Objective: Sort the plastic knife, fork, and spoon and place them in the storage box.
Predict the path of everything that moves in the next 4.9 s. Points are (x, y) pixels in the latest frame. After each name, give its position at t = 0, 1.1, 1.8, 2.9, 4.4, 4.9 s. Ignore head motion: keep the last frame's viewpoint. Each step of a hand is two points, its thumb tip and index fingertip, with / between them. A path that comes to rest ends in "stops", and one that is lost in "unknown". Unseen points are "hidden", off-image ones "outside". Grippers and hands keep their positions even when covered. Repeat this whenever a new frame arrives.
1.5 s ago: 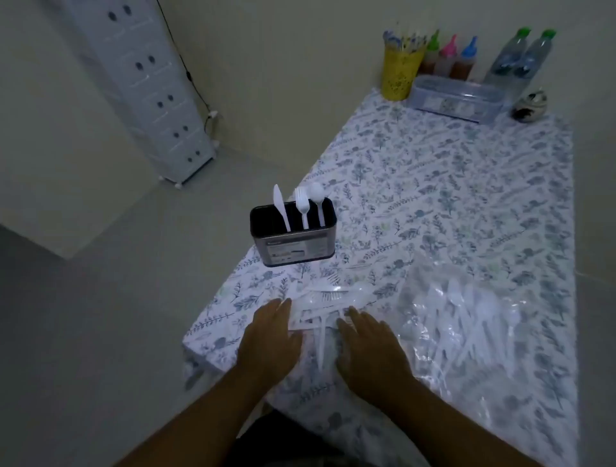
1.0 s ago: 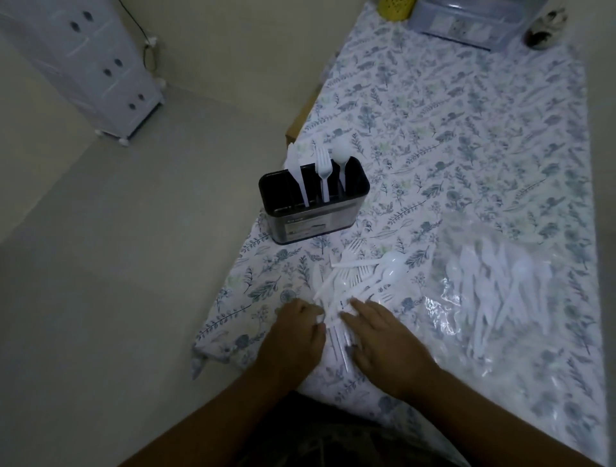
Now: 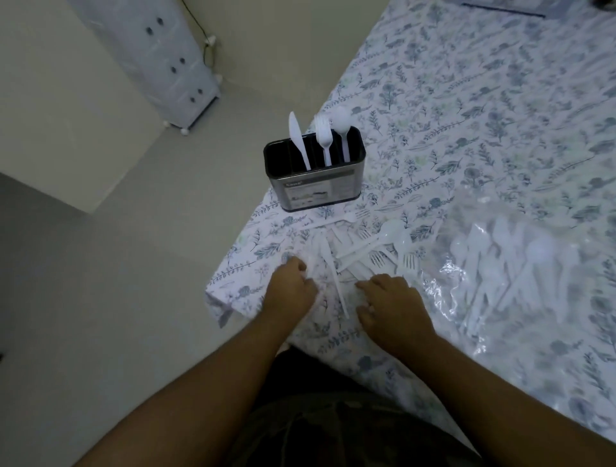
bunch of white plastic knives: (333, 272) (332, 278) (357, 281) (348, 282) (397, 284) (415, 307)
left hand: (311, 279)/(307, 271) (327, 287)/(321, 294) (328, 285)/(324, 279) (336, 287)/(327, 277) (350, 295)/(360, 275) (360, 291)/(354, 286)
right hand: (361, 307)/(360, 286) (332, 290)/(328, 278) (348, 290)/(342, 290) (347, 291)/(340, 288) (385, 289)/(376, 299) (404, 314)/(395, 308)

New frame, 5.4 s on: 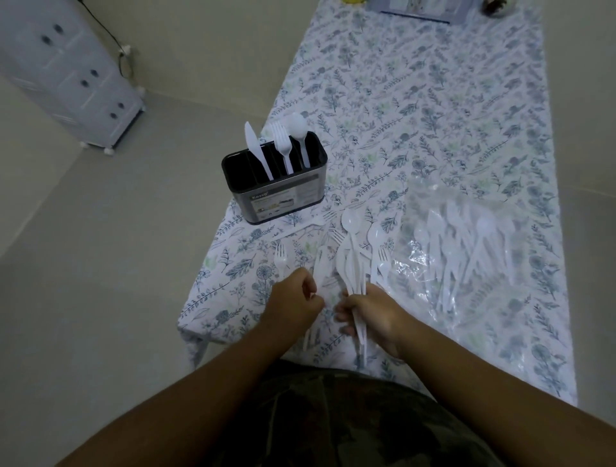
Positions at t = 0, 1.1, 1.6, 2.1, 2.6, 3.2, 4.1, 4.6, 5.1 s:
bunch of white plastic knives: (356, 289) (339, 292) (328, 279) (324, 270) (314, 277) (334, 263) (395, 264) (336, 259) (275, 178)
left hand: (316, 299)/(313, 294) (335, 289)/(333, 281) (323, 283)/(330, 273) (317, 281)/(320, 268) (310, 285)/(312, 278) (330, 281)/(340, 283) (331, 291)/(321, 252) (337, 280)/(345, 273) (273, 207)/(270, 190)
right hand: (343, 309)/(340, 299) (337, 306)/(315, 292) (332, 294)/(329, 299) (326, 277)/(321, 281) (325, 284)/(319, 283) (332, 284)/(333, 287) (397, 280)/(385, 277) (347, 273)/(338, 284) (282, 200)/(260, 209)

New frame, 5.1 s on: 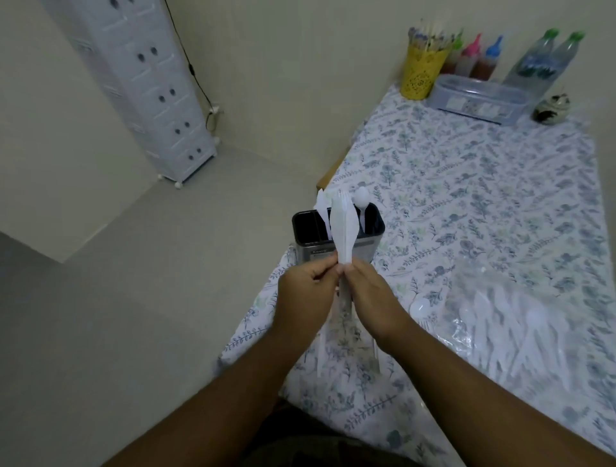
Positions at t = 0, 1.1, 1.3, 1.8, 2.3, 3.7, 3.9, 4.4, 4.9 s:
bunch of white plastic knives: (345, 241) (322, 228) stops
bunch of white plastic forks: hidden (322, 317) (322, 317) (353, 332) (422, 354) (415, 379) (418, 377) (436, 381) (449, 370)
left hand: (338, 266)/(337, 250) (315, 240)/(317, 237) (326, 298)/(319, 296) (346, 343)/(347, 335) (378, 340)/(381, 322) (401, 354)/(407, 349) (403, 351)/(399, 340) (416, 350)/(424, 347) (428, 345)/(419, 345)
right hand: (348, 261)/(327, 266) (349, 238)/(348, 235) (361, 287)/(357, 289) (367, 337)/(365, 349) (410, 356)/(430, 365) (412, 367)/(402, 369) (415, 366)/(402, 368) (426, 374)/(414, 381) (444, 369)/(451, 391)

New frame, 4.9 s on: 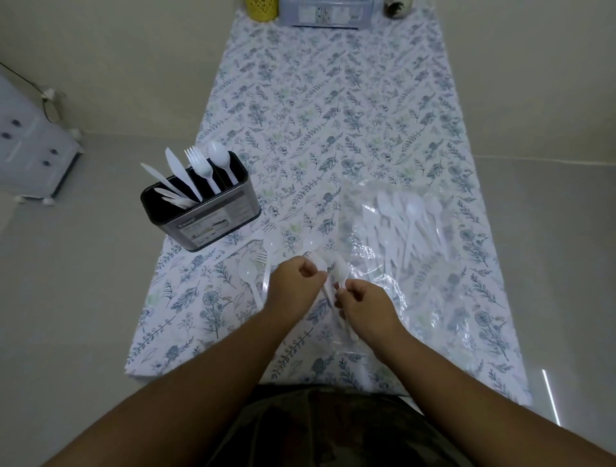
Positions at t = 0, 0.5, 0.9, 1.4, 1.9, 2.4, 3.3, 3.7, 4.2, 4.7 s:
bunch of white plastic forks: (341, 289) (321, 302) (336, 297) (309, 297) (306, 286) (292, 291) (293, 312) (277, 312) (282, 295) (265, 271)
left hand: (324, 273)/(317, 276) (312, 270)/(316, 281) (312, 279)/(306, 284) (274, 308)/(274, 294) (282, 318)/(280, 308) (286, 316)/(293, 301) (283, 307)/(282, 304) (263, 301)/(267, 296) (217, 263)/(222, 266) (260, 303)/(259, 269)
right hand: (342, 288)/(349, 306) (309, 293)/(323, 309) (328, 290)/(336, 298) (302, 294)/(304, 301) (295, 278)/(304, 289) (287, 299)/(294, 304) (286, 320)/(288, 304) (270, 314)/(278, 311) (271, 303)/(282, 301) (258, 283)/(267, 274)

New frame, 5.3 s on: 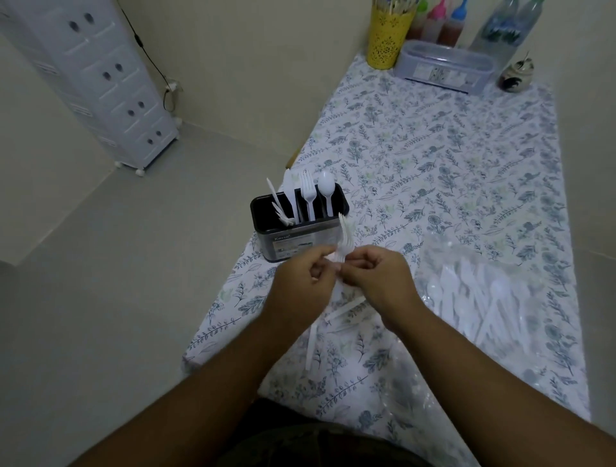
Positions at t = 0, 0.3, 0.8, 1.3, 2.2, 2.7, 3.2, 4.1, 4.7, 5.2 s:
bunch of white plastic forks: (342, 255) (329, 173) (309, 195) stops
bunch of white plastic spoons: (313, 337) (313, 337) (313, 337) (327, 319) (389, 334) (382, 333) (390, 331) (365, 323) (343, 193) (331, 198)
left hand: (333, 262)/(336, 241) (314, 175)/(321, 160) (302, 238)/(306, 236) (325, 343)/(323, 335) (345, 335)/(339, 327) (363, 326)/(351, 329) (346, 317)/(345, 305) (361, 325)/(362, 319) (336, 196)/(342, 190) (317, 208)/(325, 218)
right hand: (335, 270)/(344, 266) (317, 179)/(327, 176) (336, 228)/(331, 214) (346, 321)/(345, 321) (379, 327)/(370, 322) (378, 326)/(365, 328) (388, 330)/(378, 341) (365, 320)/(359, 320) (345, 200)/(352, 194) (354, 211)/(353, 207)

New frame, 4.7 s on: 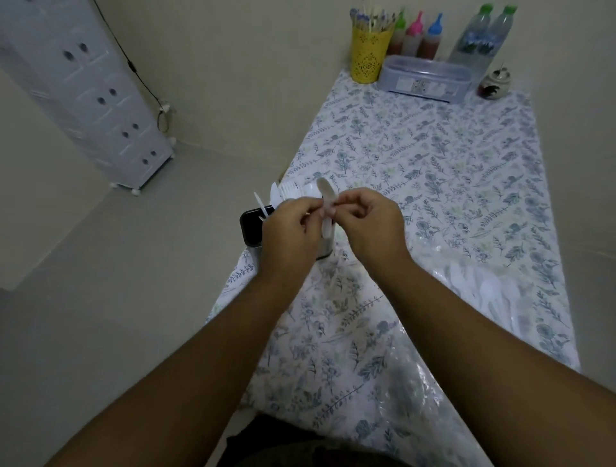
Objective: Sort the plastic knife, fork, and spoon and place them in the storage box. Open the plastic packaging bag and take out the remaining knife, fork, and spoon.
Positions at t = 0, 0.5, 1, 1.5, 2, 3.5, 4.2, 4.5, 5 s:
clear plastic bag of cutlery: (474, 299) (474, 299) (474, 299) (508, 357) (503, 350) (497, 341) (459, 342) (462, 339) (460, 357)
left hand: (320, 207)/(325, 201) (303, 219)/(311, 228) (413, 423)/(419, 403) (378, 360)/(382, 340) (362, 424)/(379, 380) (391, 383)/(387, 379) (396, 360)/(399, 335) (412, 368)/(409, 333) (400, 349)/(393, 348)
right hand: (328, 210)/(335, 205) (340, 221)/(339, 216) (459, 389)/(446, 379) (407, 430)/(406, 412) (398, 377)/(400, 383) (436, 360)/(441, 365) (499, 353)/(481, 303) (499, 352)/(486, 348) (489, 360)/(487, 359)

